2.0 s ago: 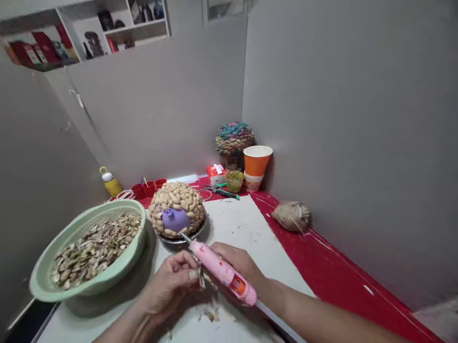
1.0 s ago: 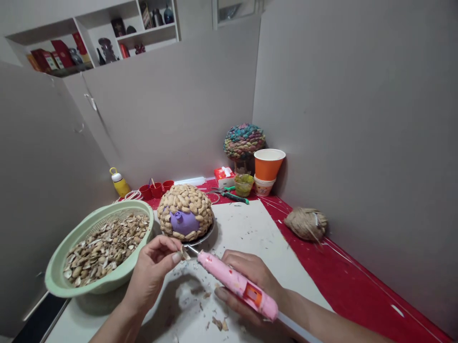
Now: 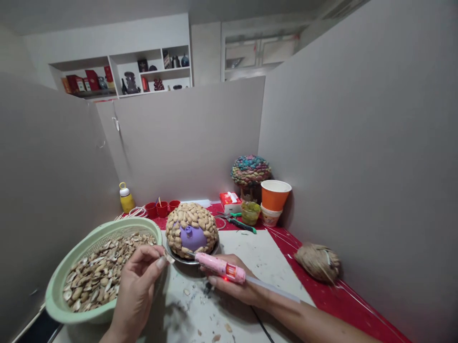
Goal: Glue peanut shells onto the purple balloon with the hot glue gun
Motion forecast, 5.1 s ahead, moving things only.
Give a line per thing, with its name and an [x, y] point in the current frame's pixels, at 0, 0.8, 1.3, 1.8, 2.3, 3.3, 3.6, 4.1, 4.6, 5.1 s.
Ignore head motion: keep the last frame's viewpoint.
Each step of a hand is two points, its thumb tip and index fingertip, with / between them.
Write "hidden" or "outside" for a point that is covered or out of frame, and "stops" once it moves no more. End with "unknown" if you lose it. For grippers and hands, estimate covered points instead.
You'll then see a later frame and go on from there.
pink hot glue gun: [240, 291] [235, 289] [228, 288] [229, 292] [230, 290] [232, 293] [232, 293] [231, 293] [231, 290] [232, 289]
peanut shell half: [170, 258] [180, 269] [181, 268] [182, 267] [184, 267] [183, 269] [183, 268] [183, 267] stops
left hand: [165, 259]/[158, 261] [178, 268]/[170, 269] [182, 269]/[173, 269] [183, 268]/[176, 268] [184, 269]/[177, 269] [181, 270]/[173, 264] [179, 270]/[171, 264] [180, 269]/[171, 266] [179, 268]/[169, 265] [177, 266]/[167, 264]

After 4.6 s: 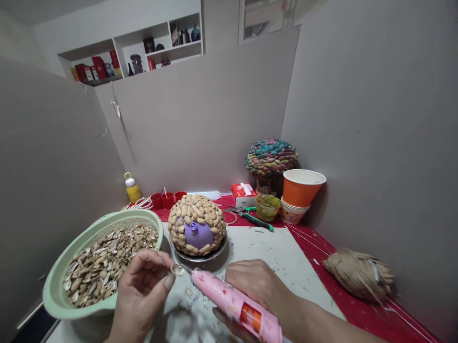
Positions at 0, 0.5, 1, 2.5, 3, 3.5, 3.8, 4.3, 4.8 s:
right hand: [219, 304]/[241, 309] [218, 301]/[242, 309] [219, 307]/[241, 311] [219, 313]/[244, 317] [222, 306]/[246, 318] [222, 308]/[244, 313] [221, 304]/[244, 312] [223, 306]/[245, 312] [225, 307]/[247, 318]

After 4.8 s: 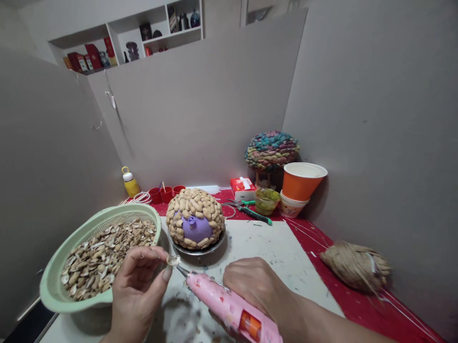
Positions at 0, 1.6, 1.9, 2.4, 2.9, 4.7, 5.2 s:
pink hot glue gun: [231, 306] [228, 190] [224, 192] [224, 192] [224, 197] hidden hidden
purple balloon covered in peanut shells: [195, 219] [202, 219] [205, 219] [205, 219] [202, 219] [192, 221] [193, 221]
peanut shell half: [173, 260] [180, 225] [183, 223] [187, 222] [185, 223] stops
left hand: [167, 266]/[157, 260] [186, 218]/[175, 220] [189, 218]/[179, 219] [193, 214]/[182, 223] [188, 221]/[184, 220] [182, 226]/[179, 193] [182, 226]/[181, 195]
right hand: [222, 301]/[245, 311] [214, 197]/[212, 200] [213, 201]/[211, 202] [214, 201]/[213, 204] [211, 203]/[214, 207] unknown

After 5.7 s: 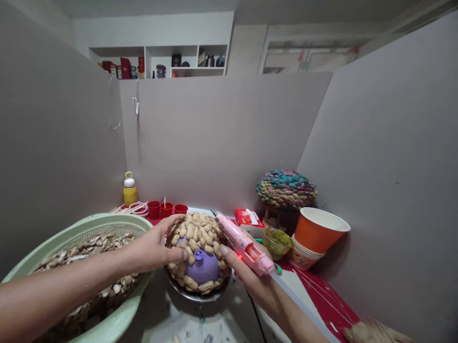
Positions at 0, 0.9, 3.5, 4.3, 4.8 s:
pink hot glue gun: [245, 244] hidden [246, 231] [243, 232] [242, 234]
left hand: [185, 256]/[186, 217] [184, 257]/[187, 216] [177, 213]/[174, 206] [181, 219]/[179, 210] [180, 235]/[182, 216]

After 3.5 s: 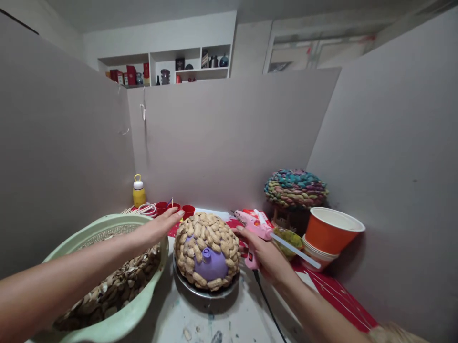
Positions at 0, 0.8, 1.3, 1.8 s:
left hand: [185, 213]/[182, 206] [189, 218]/[187, 210] [189, 233]/[190, 215] [209, 321]/[202, 270]

